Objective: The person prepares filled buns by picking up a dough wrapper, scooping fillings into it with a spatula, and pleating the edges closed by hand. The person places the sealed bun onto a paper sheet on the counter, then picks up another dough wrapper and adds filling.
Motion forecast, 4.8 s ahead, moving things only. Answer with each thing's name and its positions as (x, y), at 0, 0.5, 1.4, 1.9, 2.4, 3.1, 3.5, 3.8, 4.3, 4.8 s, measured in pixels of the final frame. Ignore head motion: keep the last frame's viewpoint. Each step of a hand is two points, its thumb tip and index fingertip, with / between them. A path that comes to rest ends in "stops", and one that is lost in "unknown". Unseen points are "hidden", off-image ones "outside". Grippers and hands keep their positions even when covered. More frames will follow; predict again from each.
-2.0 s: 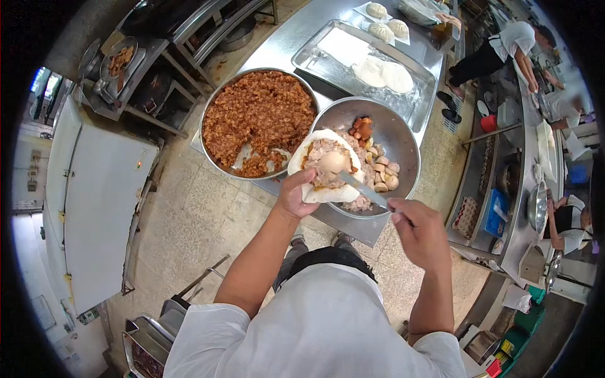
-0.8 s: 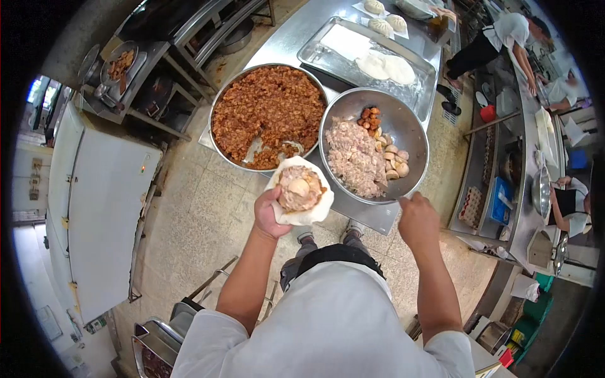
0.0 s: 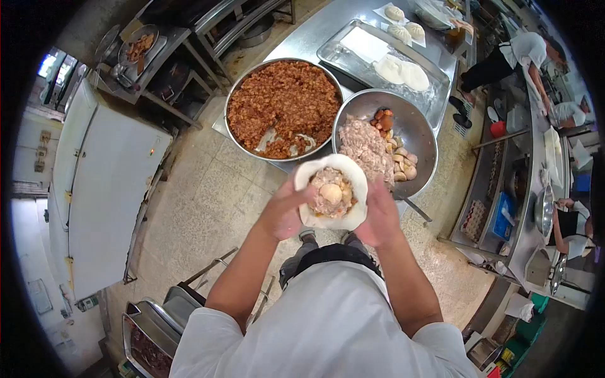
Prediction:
filled dough bun: (331, 193) (320, 191) (262, 185) (299, 196) (322, 209) (329, 200) (322, 181) (341, 177) (336, 187) (332, 194)
flat metal spatula: (414, 207) (414, 207) (399, 196) (397, 199) (402, 199) (361, 200) (405, 204) (391, 195) (424, 215) (424, 215)
left hand: (321, 192)/(325, 165) (313, 175)/(322, 166) (221, 181)/(248, 157) (250, 179)/(289, 162) (278, 187)/(324, 179) (279, 179)/(327, 167) (274, 152)/(328, 151) (274, 157)/(342, 145) (253, 180)/(331, 150) (251, 183)/(330, 156)
right hand: (381, 173)/(339, 164) (350, 169)/(321, 167) (408, 209)/(409, 198) (423, 212)/(414, 204) (424, 212)/(419, 205) (394, 226)/(389, 213) (423, 217)/(420, 212) (394, 206)/(397, 192) (374, 201)/(371, 197) (366, 204)/(368, 210)

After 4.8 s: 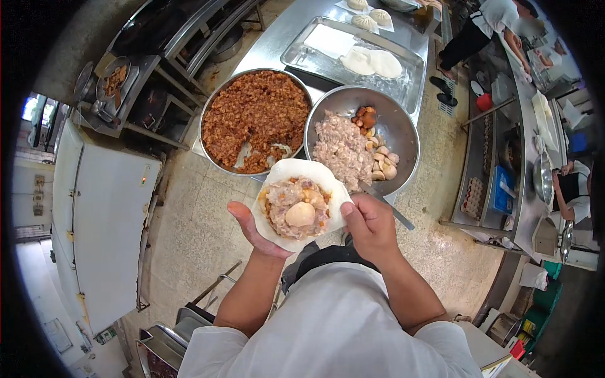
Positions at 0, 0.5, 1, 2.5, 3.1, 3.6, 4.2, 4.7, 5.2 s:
filled dough bun: (301, 205) (298, 208) (296, 207) (298, 219) (301, 217) (302, 213) (304, 211) (306, 206) (307, 204)
left hand: (220, 207)/(292, 167) (219, 203)/(294, 173) (221, 195)/(296, 174) (251, 187)/(307, 189) (272, 182)/(313, 189) (233, 157)/(313, 177) (280, 198)/(311, 187) (292, 201)/(311, 183) (298, 206)/(314, 181)
right hand: (338, 209)/(342, 214) (336, 207)/(337, 205) (332, 200)/(338, 201) (333, 199)/(334, 199) (333, 207)/(334, 203) (339, 208)/(343, 209) (335, 210)/(339, 204) (337, 204)/(339, 199) (337, 199)/(338, 196)

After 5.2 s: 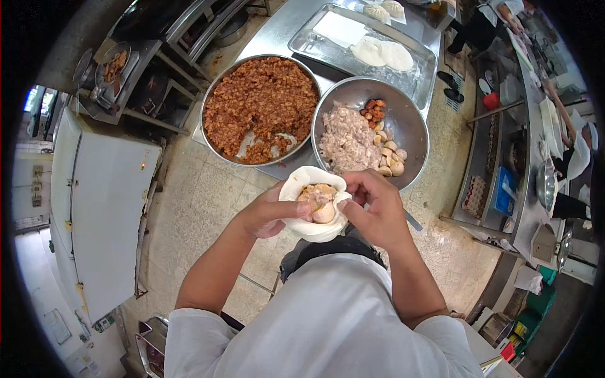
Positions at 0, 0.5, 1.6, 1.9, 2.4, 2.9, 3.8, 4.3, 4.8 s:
filled dough bun: (315, 203) (316, 207) (311, 209) (308, 205) (311, 208) (310, 206) (310, 208) (307, 209) (300, 212)
left hand: (306, 207)/(322, 178) (319, 213)/(330, 184) (257, 183)/(321, 181) (246, 186)/(309, 173) (248, 186)/(313, 176) (246, 181)/(315, 176) (250, 178)/(321, 179) (236, 177)/(322, 183) (234, 184)/(314, 177)
right hand: (346, 199)/(348, 196) (341, 204)/(343, 198) (335, 214)/(337, 210) (333, 207)/(332, 200) (335, 211)/(333, 201) (333, 207)/(335, 198) (336, 204)/(335, 197) (334, 206)/(335, 203) (329, 214)/(330, 196)

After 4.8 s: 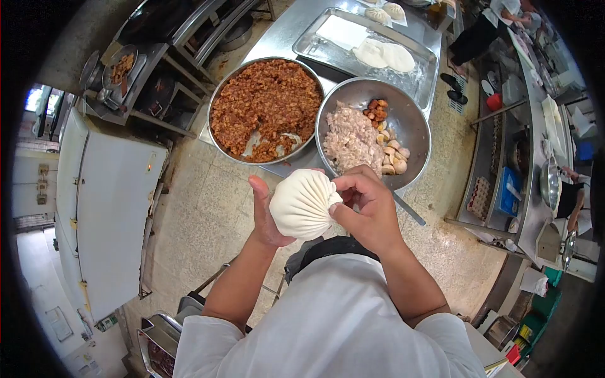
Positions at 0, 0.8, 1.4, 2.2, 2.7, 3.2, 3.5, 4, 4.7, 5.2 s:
filled dough bun: (303, 204) (303, 209) (299, 204) (295, 193) (295, 200) (302, 214) (315, 209) (443, 160) (509, 159) (501, 93)
left hand: (240, 177)/(318, 170) (251, 173)/(315, 175) (245, 173)/(315, 171) (245, 163)/(307, 156) (253, 165)/(313, 165) (268, 172)/(329, 180) (275, 165)/(343, 179) (397, 126)/(436, 121) (500, 130)/(504, 139) (496, 84)/(487, 78)
right hand: (331, 206)/(333, 188) (332, 208)/(334, 201) (326, 215)/(324, 203) (339, 211)/(336, 196) (312, 218)/(306, 202) (316, 235)/(315, 225) (332, 222)/(332, 210) (492, 160)/(457, 124) (506, 174)/(514, 143) (518, 92)/(494, 77)

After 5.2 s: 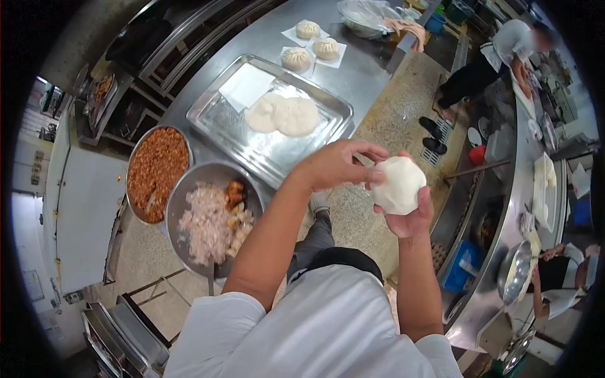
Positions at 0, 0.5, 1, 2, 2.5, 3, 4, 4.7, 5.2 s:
filled dough bun: (398, 185) (341, 110) (347, 104) (342, 69) (342, 62) (345, 68) (351, 67) stops
white square paper sheet: (247, 86) (253, 88) (253, 90) (265, 78) (326, 70) (342, 76) (350, 74) stops
flat round dough wrapper: (267, 112) (267, 112) (267, 112) (267, 112) (267, 112) (267, 112) (267, 112) (265, 114) (249, 116)
left hand: (381, 173)/(386, 155) (239, 85)/(230, 76) (242, 85)/(235, 80) (257, 68)/(257, 66) (319, 62)/(323, 59) (312, 54)/(312, 57) (268, 119)/(272, 120) (241, 136)/(251, 132) (208, 135)/(236, 103)
right hand: (433, 187)/(402, 152) (358, 91)/(336, 95) (358, 87)/(341, 94) (349, 59)/(338, 60) (338, 73)/(335, 48) (358, 82)/(356, 53) (280, 100)/(281, 92) (264, 107)/(269, 102) (297, 92)/(294, 90)

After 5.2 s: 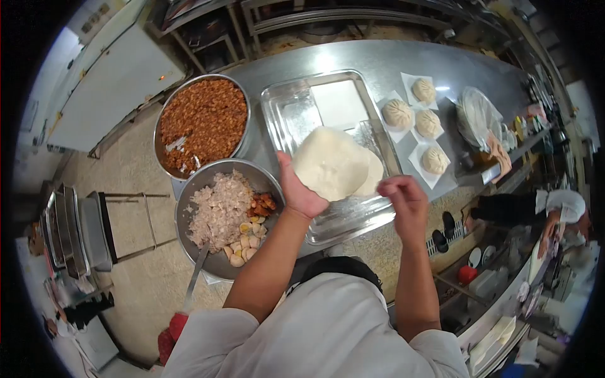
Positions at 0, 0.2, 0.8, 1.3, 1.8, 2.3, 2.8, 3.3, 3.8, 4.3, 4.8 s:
flat metal spatula: (197, 271) (197, 271) (197, 269) (197, 266) (217, 262) (203, 153) (188, 168) (179, 170) (163, 157) (152, 163) (153, 156)
flat round dough wrapper: (330, 163) (343, 183) (243, 249) (126, 221) (123, 205) (141, 173) (136, 156) (134, 147) (143, 138) (142, 137) (137, 138)
left hand: (279, 151)/(326, 138) (293, 150)/(345, 150) (173, 230)/(240, 209) (92, 221)/(115, 198) (97, 197)/(117, 184) (123, 154)/(145, 154) (122, 138)/(144, 142) (123, 132)/(143, 133) (137, 121)/(151, 120) (136, 131)/(151, 123) (129, 130)/(146, 123)
right hand: (388, 187)/(387, 182) (414, 214)/(411, 209) (375, 277)/(379, 271) (175, 291)/(183, 283) (211, 297)/(214, 291) (188, 173)/(192, 163) (172, 179)/(177, 173) (166, 176)/(171, 171) (149, 182)/(147, 167) (139, 195)/(139, 180) (139, 185)/(138, 173)

